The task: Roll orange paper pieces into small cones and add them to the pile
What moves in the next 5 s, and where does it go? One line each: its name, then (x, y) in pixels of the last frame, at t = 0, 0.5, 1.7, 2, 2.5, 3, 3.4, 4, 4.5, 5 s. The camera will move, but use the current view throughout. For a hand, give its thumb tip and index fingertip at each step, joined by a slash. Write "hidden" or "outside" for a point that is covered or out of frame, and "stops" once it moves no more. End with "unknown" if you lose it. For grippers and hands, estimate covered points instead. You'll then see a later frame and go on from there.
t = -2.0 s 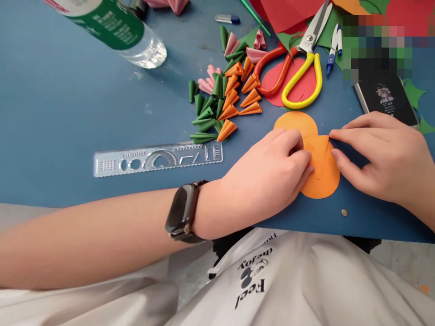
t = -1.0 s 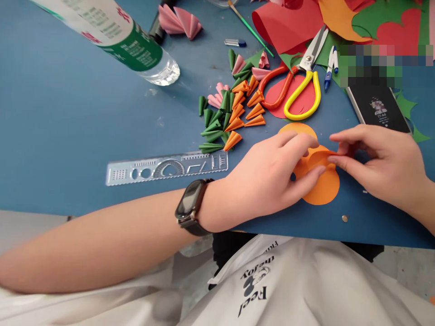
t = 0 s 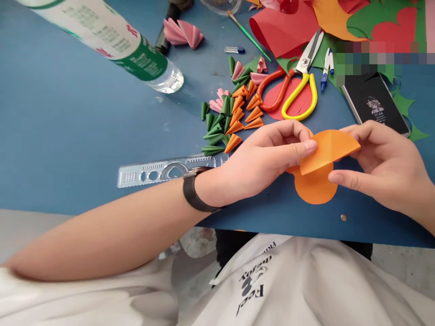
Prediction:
creased orange paper circle: (329, 149) (329, 158) (328, 148) (320, 160) (331, 172) (328, 164) (330, 163) (329, 167) (315, 165) (315, 166)
left hand: (323, 148)/(305, 150) (327, 169)/(312, 135) (326, 170)/(325, 137) (326, 173)/(328, 143) (323, 173)/(320, 173) (327, 173)/(324, 172) (321, 169)/(330, 158) (323, 175)/(329, 156) (310, 169)/(313, 176) (303, 165)/(297, 177)
right hand: (325, 177)/(341, 153) (333, 150)/(348, 136) (336, 157)/(335, 150) (334, 160)/(330, 161) (331, 168)/(327, 167) (329, 166)/(329, 171) (331, 174)/(316, 177) (333, 170)/(345, 171) (324, 179)/(323, 185) (332, 187)/(342, 203)

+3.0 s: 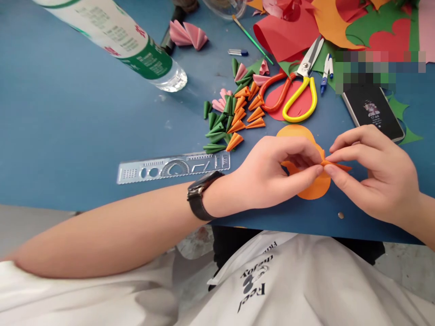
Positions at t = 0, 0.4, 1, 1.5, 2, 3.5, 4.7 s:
creased orange paper circle: (326, 163) (328, 161) (328, 166) (314, 165) (314, 166) (315, 167) (310, 162)
left hand: (325, 171)/(323, 171) (320, 168)/(329, 157) (321, 173)/(328, 156) (309, 169)/(312, 176) (303, 165)/(296, 176) unknown
right hand: (328, 165)/(328, 170) (329, 172)/(316, 175) (331, 169)/(343, 170) (323, 179)/(321, 184) (330, 187)/(340, 203) (318, 197)/(320, 184) (324, 180)/(307, 161)

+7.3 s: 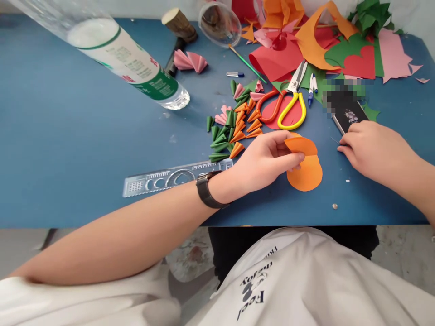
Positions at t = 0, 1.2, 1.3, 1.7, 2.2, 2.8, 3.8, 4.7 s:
creased orange paper circle: (301, 146) (299, 137) (301, 138) (301, 143) (297, 143) (297, 150) (296, 147) (293, 150)
thin metal needle: hidden (323, 151) (322, 144) (323, 138) (319, 138) hidden (315, 138) (310, 140)
left hand: (308, 163)/(304, 152) (308, 147)/(305, 151) (309, 146)/(306, 150) (316, 155)/(312, 155) (315, 164)/(312, 154) (307, 157)/(307, 152) (314, 159)/(309, 154) (316, 166)/(309, 158)
right hand: (343, 146)/(346, 154) (322, 145)/(331, 117) (318, 139)/(326, 115) (320, 138)/(324, 123) (313, 144)/(322, 138) (309, 149)/(319, 142) (308, 148)/(311, 138) (300, 154)/(317, 143)

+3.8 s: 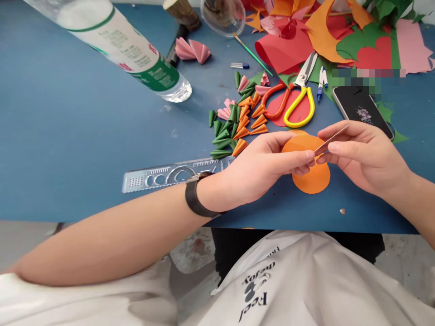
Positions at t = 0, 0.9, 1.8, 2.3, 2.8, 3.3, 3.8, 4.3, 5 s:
creased orange paper circle: (304, 147) (301, 150) (301, 148) (303, 150) (302, 151) (302, 155) (300, 156) (302, 157) (302, 161)
thin metal needle: (331, 139) (326, 141) (329, 136) (333, 140) (333, 143) (336, 144) (334, 145) (340, 148) (347, 154)
left hand: (325, 161)/(318, 154) (327, 169)/(319, 159) (328, 166)/(316, 161) (326, 173)/(317, 163) (326, 172)/(316, 162) (323, 167)/(316, 166) (307, 161)/(309, 171) (314, 166)/(315, 171) (313, 170)/(317, 180)
right hand: (320, 149)/(323, 136) (310, 155)/(329, 143) (313, 156)/(318, 157) (312, 158)/(321, 158) (312, 157)/(323, 159) (310, 161)/(328, 163) (314, 161)/(318, 162) (316, 162)/(326, 169) (313, 169)/(325, 175)

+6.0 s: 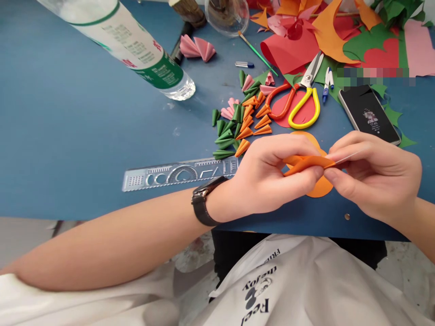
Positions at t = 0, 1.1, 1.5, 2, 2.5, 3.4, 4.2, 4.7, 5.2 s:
creased orange paper circle: (310, 163) (313, 161) (312, 159) (313, 157) (314, 158) (311, 162) (325, 157) (316, 160) (315, 162)
thin metal needle: (347, 158) (353, 157) (355, 157) hidden hidden hidden hidden hidden hidden
left hand: (320, 172)/(327, 182) (323, 169)/(331, 173) (319, 166)/(323, 171) (327, 168)/(312, 178) (326, 170)/(318, 176) (316, 168)/(313, 179) (322, 164)/(324, 178) (320, 167)/(324, 175) (325, 172)/(313, 179)
right hand: (320, 174)/(324, 175) (327, 166)/(328, 169) (326, 167)/(329, 173) (321, 165)/(332, 166) (320, 163)/(333, 172) (321, 168)/(322, 172) (320, 169)/(329, 170) (317, 173)/(332, 172) (317, 168)/(329, 170)

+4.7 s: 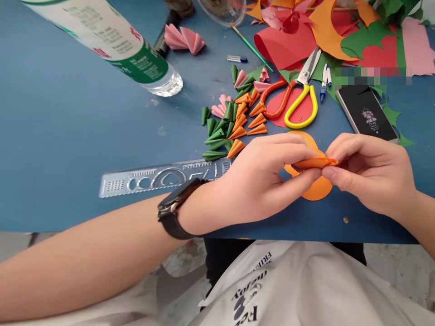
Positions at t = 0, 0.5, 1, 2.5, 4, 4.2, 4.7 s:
creased orange paper circle: (315, 163) (314, 164) (308, 159) (305, 167) (323, 159) (330, 160) (321, 149)
thin metal needle: hidden hidden (334, 140) hidden (352, 139) (353, 138) (342, 151)
left hand: (319, 170)/(323, 179) (324, 175)/(311, 183) (312, 168)/(306, 181) (315, 167)/(310, 173) (318, 175)/(317, 168) (323, 176)/(320, 174) (322, 148)/(311, 144)
right hand: (316, 176)/(332, 176) (316, 172)/(329, 173) (317, 166)/(317, 167) unknown

